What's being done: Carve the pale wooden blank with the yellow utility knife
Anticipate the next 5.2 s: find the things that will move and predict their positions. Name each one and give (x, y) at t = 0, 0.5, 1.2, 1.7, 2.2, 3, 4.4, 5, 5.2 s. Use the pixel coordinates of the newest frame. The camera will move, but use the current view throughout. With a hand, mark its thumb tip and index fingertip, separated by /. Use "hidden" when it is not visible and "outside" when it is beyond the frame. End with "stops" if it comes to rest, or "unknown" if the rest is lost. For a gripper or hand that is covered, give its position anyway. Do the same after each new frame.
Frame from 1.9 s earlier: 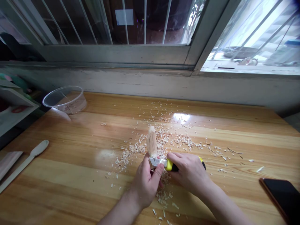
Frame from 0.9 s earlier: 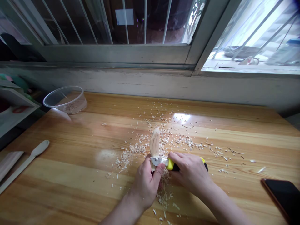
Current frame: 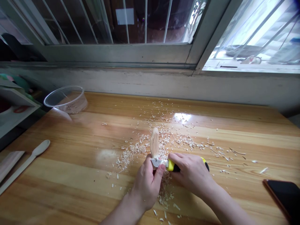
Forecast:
pale wooden fish-shaped blank: (154, 146) (153, 146) (151, 145) (146, 144) (148, 144) (150, 145) (154, 146) stops
yellow and black utility knife: (177, 166) (176, 165) (181, 157) (180, 157) (180, 159) (180, 159) (174, 166) stops
left hand: (161, 162)/(161, 161) (162, 162)/(161, 161) (150, 153)/(158, 163) (156, 158)/(154, 158) (154, 155)/(155, 160) (161, 162)/(160, 158) (162, 163)/(161, 161) (162, 161)/(161, 161) (162, 159)/(160, 162)
right hand: (176, 166)/(175, 167) (176, 165)/(175, 167) (177, 154)/(177, 155) (177, 153)/(178, 156) (177, 155)/(176, 156) (177, 157)/(175, 156) (174, 166)/(173, 167) (174, 167)/(173, 167) (174, 166)/(171, 165)

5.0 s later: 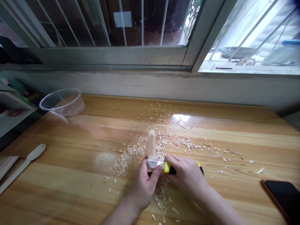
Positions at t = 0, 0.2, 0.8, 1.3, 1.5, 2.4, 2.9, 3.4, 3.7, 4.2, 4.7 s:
pale wooden fish-shaped blank: (151, 149) (152, 149) (151, 148) (150, 148) (152, 149) (153, 151) (154, 150) (159, 155) (160, 162) (152, 160) (151, 164)
yellow and black utility knife: (172, 168) (172, 168) (172, 167) (173, 169) (173, 167) (173, 169) (172, 168) (188, 156) (187, 159) (173, 177) (176, 167)
left hand: (160, 163)/(159, 163) (159, 162)/(158, 164) (159, 161)/(157, 165) (162, 163)/(158, 164) (161, 162)/(159, 165) (164, 164)/(159, 168) (163, 163)/(158, 169) (153, 157)/(157, 173) (155, 159)/(156, 169) (153, 157)/(157, 154) (163, 169)/(159, 161)
right hand: (173, 170)/(171, 170) (172, 168)/(169, 167) (171, 167)/(169, 166) (171, 171)/(170, 169) (172, 168)/(170, 167) (172, 170)/(170, 169) (171, 169)/(169, 168) (181, 154)/(176, 145) (173, 156)/(174, 154) (164, 174)/(167, 174) (173, 169)/(173, 168)

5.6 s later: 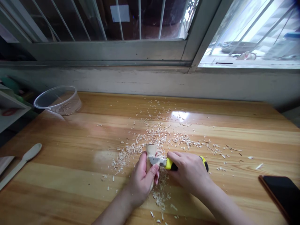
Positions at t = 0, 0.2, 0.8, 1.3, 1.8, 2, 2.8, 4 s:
left hand: (158, 162)/(158, 159) (158, 160)/(158, 160) (158, 160)/(157, 164) (158, 161)/(158, 161) (158, 161)/(157, 158) (157, 162)/(158, 156) (162, 162)/(154, 152) (161, 160)/(155, 157)

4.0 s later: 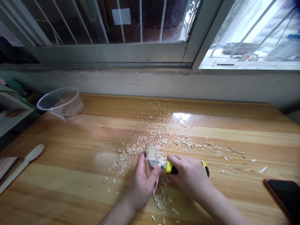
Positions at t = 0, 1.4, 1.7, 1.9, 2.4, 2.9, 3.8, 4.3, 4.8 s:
pale wooden fish-shaped blank: (150, 164) (155, 162) (159, 171) (156, 159) (150, 152) (167, 168) (149, 149) (154, 151) (154, 151)
yellow and black utility knife: (175, 167) (196, 157) (187, 164) (191, 165) (184, 165) (186, 157) (177, 168) stops
left hand: (162, 163)/(156, 159) (162, 171)/(155, 167) (164, 178)/(159, 172) (157, 163)/(151, 152) (152, 155)/(155, 162) (173, 183)/(173, 173) (161, 172)/(158, 160) (163, 173)/(161, 162) (163, 171)/(162, 167)
right hand: (175, 168)/(173, 168) (177, 155)/(177, 161) (173, 163)/(170, 165) (173, 164)/(175, 165) (170, 164)/(174, 171) (172, 154)/(170, 143) (170, 160)/(177, 172) (171, 160)/(176, 172) (173, 159)/(176, 170)

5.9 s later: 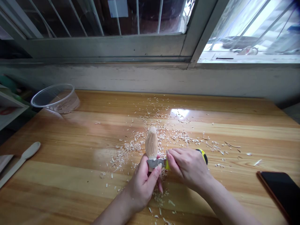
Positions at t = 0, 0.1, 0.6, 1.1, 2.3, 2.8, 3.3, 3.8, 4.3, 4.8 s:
pale wooden fish-shaped blank: (151, 147) (150, 146) (151, 146) (143, 144) (147, 145) (148, 145) (150, 145) (147, 144) (146, 144) (149, 145)
left hand: (159, 165)/(160, 162) (160, 166)/(159, 159) (159, 163)/(159, 162) (158, 160)/(152, 157) (160, 163)/(154, 155) (160, 161)/(155, 152) (156, 160)/(154, 160) (155, 161)/(156, 158) (155, 159)/(154, 157) (155, 161)/(155, 160)

